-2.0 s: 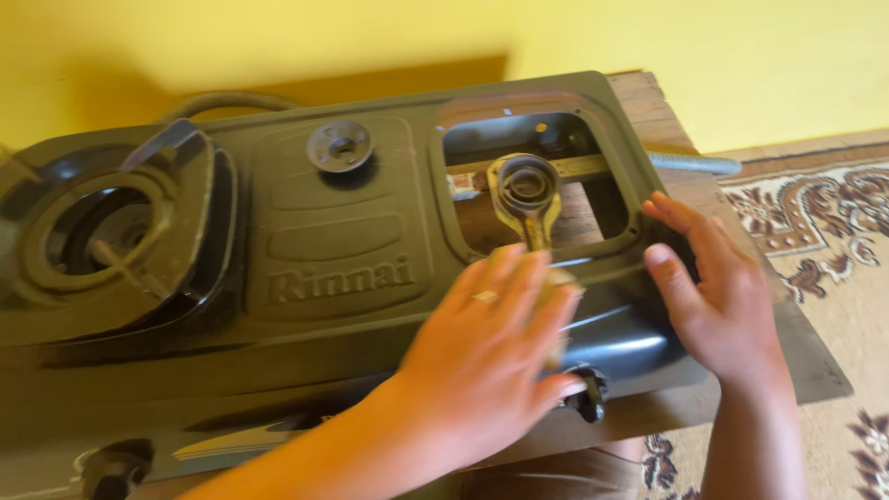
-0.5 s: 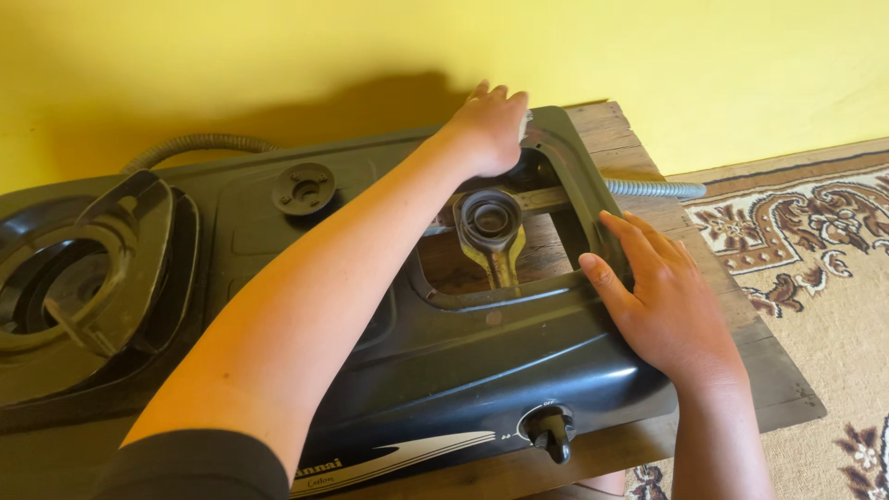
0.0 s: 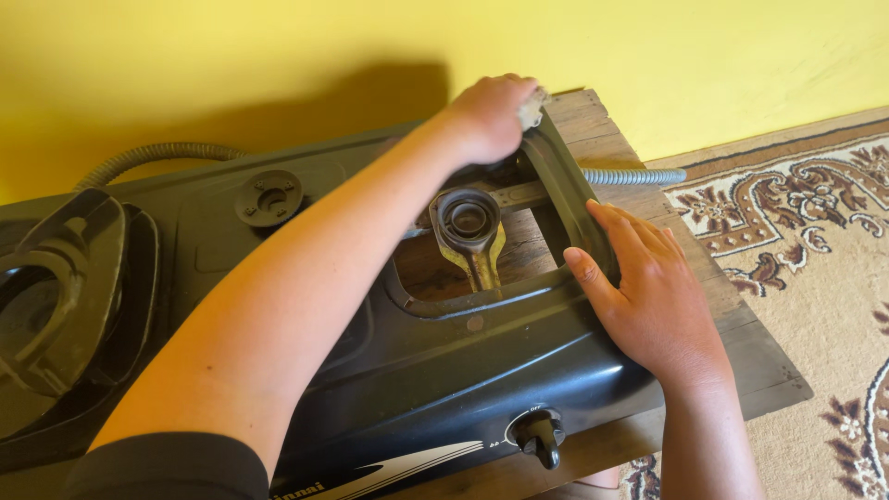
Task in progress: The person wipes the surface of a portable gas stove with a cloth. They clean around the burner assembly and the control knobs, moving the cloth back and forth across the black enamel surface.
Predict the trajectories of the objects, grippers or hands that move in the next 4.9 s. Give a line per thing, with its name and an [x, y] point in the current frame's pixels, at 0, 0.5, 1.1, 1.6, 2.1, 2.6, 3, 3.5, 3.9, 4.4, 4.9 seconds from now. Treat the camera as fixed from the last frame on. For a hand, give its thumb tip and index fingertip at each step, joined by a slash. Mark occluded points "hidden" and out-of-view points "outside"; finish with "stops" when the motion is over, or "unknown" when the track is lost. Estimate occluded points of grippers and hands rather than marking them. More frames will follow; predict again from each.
beige cleaning cloth: [528, 108] [545, 118] [565, 186] [445, 402] [380, 274] [333, 227] [320, 132] [343, 124] [348, 201] [354, 199] [350, 298]
left hand: [512, 121]/[543, 91] [512, 132]/[558, 97] [540, 213]/[576, 175] [396, 444]/[457, 387] [411, 309]/[357, 215] [239, 363]/[228, 300] [252, 375]/[256, 328] [293, 366]/[273, 303] [307, 356]/[269, 287] [312, 358]/[278, 294] [425, 344]/[360, 261]
right hand: [573, 250]/[596, 204] [638, 217]/[646, 183] [705, 233]/[679, 180] [570, 270]/[570, 224] [422, 328]/[424, 256] [331, 290]/[310, 219] [325, 173]/[301, 123] [340, 164]/[329, 116] [354, 260]/[331, 199] [344, 255]/[332, 203] [477, 274]/[486, 197]

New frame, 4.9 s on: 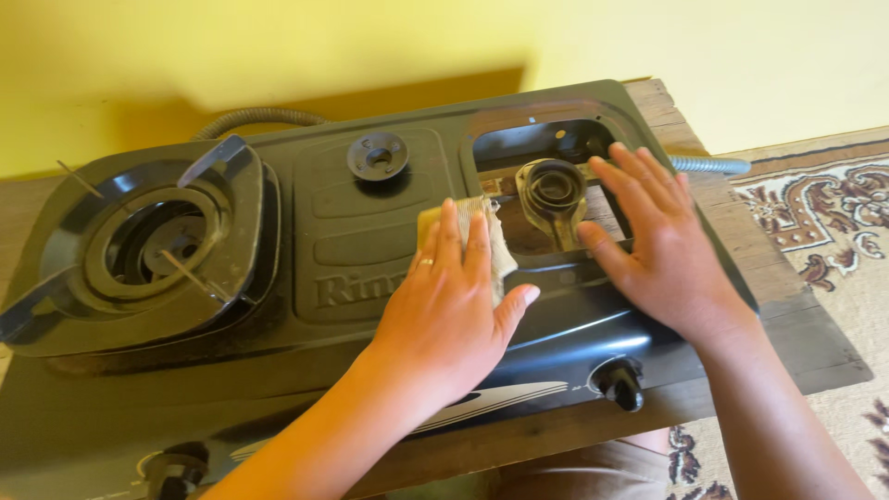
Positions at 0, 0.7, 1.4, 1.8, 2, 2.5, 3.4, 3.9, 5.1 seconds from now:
beige cleaning cloth: [464, 243] [460, 236] [438, 270] [698, 244] [718, 235] [714, 256] [564, 303] [487, 249] [485, 130]
left hand: [531, 287]/[473, 211] [466, 252]/[458, 206] [436, 314]/[464, 243] [699, 290]/[736, 241] [724, 277]/[748, 226] [730, 299]/[750, 246] [582, 350]/[580, 274] [538, 287]/[482, 207] [518, 152]/[480, 99]
right hand: [582, 228]/[596, 158] [622, 232]/[641, 178] [712, 235]/[719, 198] [792, 259]/[818, 205] [807, 257]/[834, 204] [842, 277]/[844, 209] [627, 216]/[622, 179] [616, 224]/[618, 185] [611, 234]/[617, 188]

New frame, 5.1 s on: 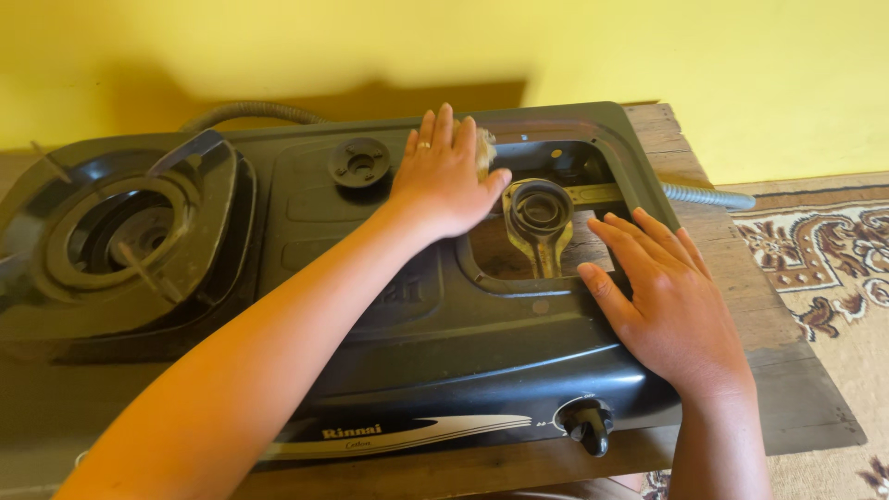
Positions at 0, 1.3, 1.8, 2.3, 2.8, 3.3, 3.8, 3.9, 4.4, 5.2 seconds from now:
beige cleaning cloth: [469, 147] [338, 259] [337, 260] [336, 257] [342, 267] [339, 263] [379, 264] [422, 259] [511, 170] [535, 146]
small round black burner cap: [360, 162] [360, 162] [357, 157] [513, 171] [540, 197] [534, 193] [546, 194] stops
left hand: [502, 172]/[466, 115] [366, 288]/[346, 227] [370, 290]/[346, 228] [367, 286]/[341, 230] [370, 292]/[345, 235] [370, 289]/[344, 233] [366, 301]/[388, 247] [397, 289]/[429, 236] [491, 177]/[514, 165] [514, 172]/[545, 163]
right hand: [587, 269]/[597, 220] [410, 223]/[412, 145] [349, 188]/[355, 118] [501, 204]/[535, 113] [522, 220]/[574, 137] [512, 226]/[568, 128] [560, 257]/[582, 195] [560, 258]/[576, 202] [556, 256]/[577, 209] [552, 254]/[577, 202]

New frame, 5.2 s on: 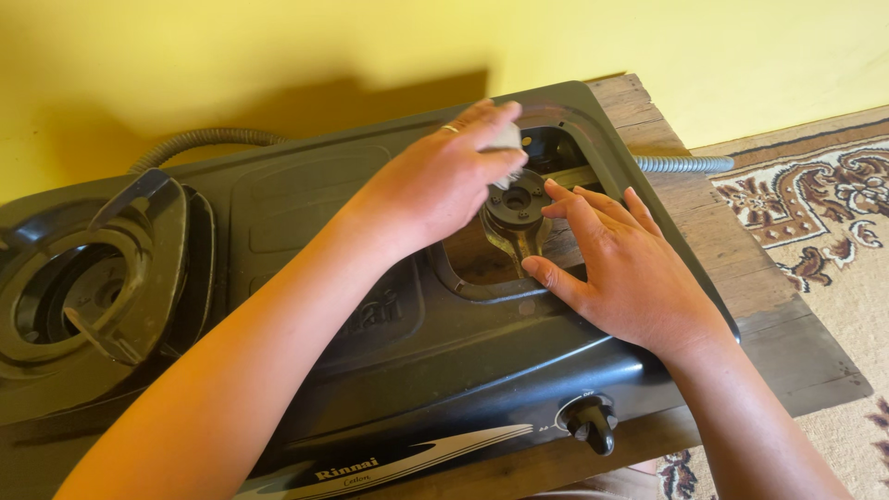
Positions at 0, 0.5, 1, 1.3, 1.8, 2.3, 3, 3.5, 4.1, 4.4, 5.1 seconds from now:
beige cleaning cloth: [500, 147] [499, 152] [497, 132] [491, 137] [488, 169] [422, 174] [386, 126] [411, 130] [471, 119] [584, 110] [566, 120]
left hand: [482, 177]/[514, 163] [479, 183]/[509, 174] [496, 169]/[516, 157] [483, 177]/[501, 170] [480, 188]/[503, 188] [412, 204]/[419, 146] [397, 142]/[380, 93] [421, 150]/[426, 100] [475, 128]/[483, 85] [569, 120]/[600, 83] [553, 112]/[572, 119]
right hand: [529, 262]/[551, 202] [526, 261]/[547, 192] [536, 261]/[543, 214] [537, 261]/[541, 213] [540, 262]/[544, 217] [532, 270]/[539, 204] [535, 269]/[547, 195] [537, 271]/[554, 194] [582, 253]/[618, 185] [584, 258]/[614, 190] [591, 259]/[620, 189]

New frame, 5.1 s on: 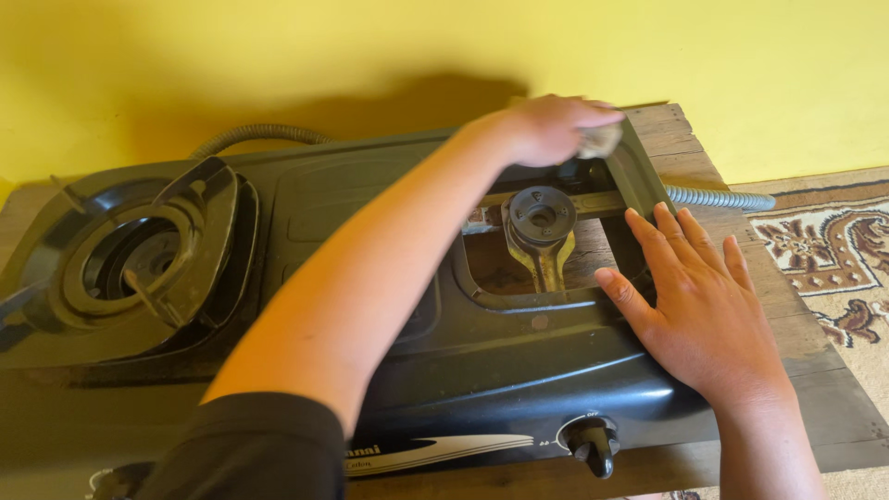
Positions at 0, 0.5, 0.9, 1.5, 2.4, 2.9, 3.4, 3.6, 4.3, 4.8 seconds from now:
beige cleaning cloth: [594, 139] [416, 256] [437, 299] [500, 318] [613, 296] [628, 288] [358, 322] [443, 365] [411, 294] [417, 152]
left hand: [581, 130]/[600, 139] [409, 267]/[461, 224] [431, 312]/[477, 267] [535, 370]/[556, 286] [664, 358]/[677, 268] [684, 371]/[688, 263] [444, 358]/[408, 266] [511, 438]/[511, 338] [430, 348]/[427, 256] [470, 181]/[439, 125]
right hand: [603, 272]/[639, 208] [598, 264]/[637, 203] [619, 259]/[649, 207] [723, 256]/[680, 211] [771, 245]/[685, 190] [778, 249]/[684, 182] [594, 292]/[627, 226] [597, 299]/[624, 229] [568, 282]/[586, 214] [559, 281]/[578, 227]

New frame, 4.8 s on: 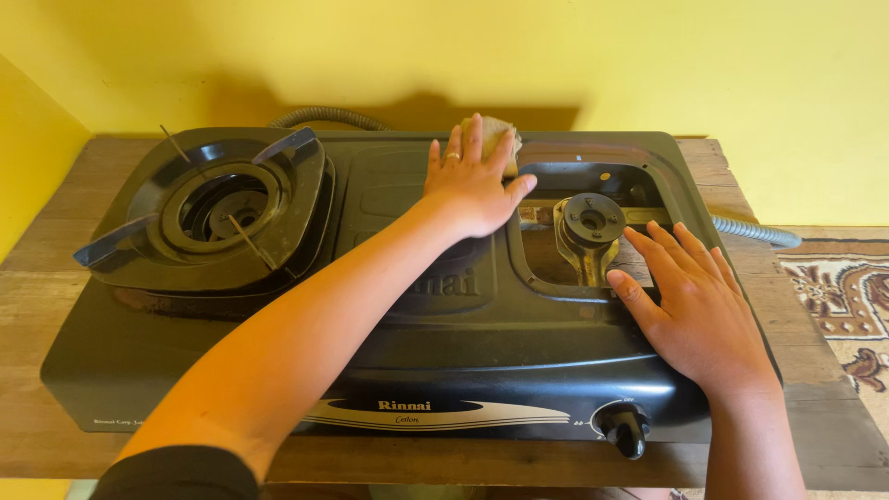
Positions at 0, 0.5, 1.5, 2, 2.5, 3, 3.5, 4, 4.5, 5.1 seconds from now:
beige cleaning cloth: [486, 146] [500, 134] [633, 132] [670, 146] [724, 237] [592, 321] [706, 334] [523, 314] [431, 305] [426, 259]
left hand: [534, 177]/[509, 124] [547, 169]/[520, 118] [603, 151]/[652, 118] [628, 161]/[693, 145] [685, 261]/[743, 250] [537, 367]/[620, 331] [679, 399]/[750, 348] [521, 383]/[564, 324] [429, 365]/[448, 293] [461, 312]/[443, 243]
right hand: [614, 275]/[633, 230] [627, 276]/[649, 230] [691, 254]/[722, 215] [785, 279]/[776, 238] [811, 291]/[814, 232] [847, 320]/[801, 231] [851, 324]/[791, 233] [710, 288]/[723, 245] [595, 268]/[619, 221] [584, 276]/[607, 228]

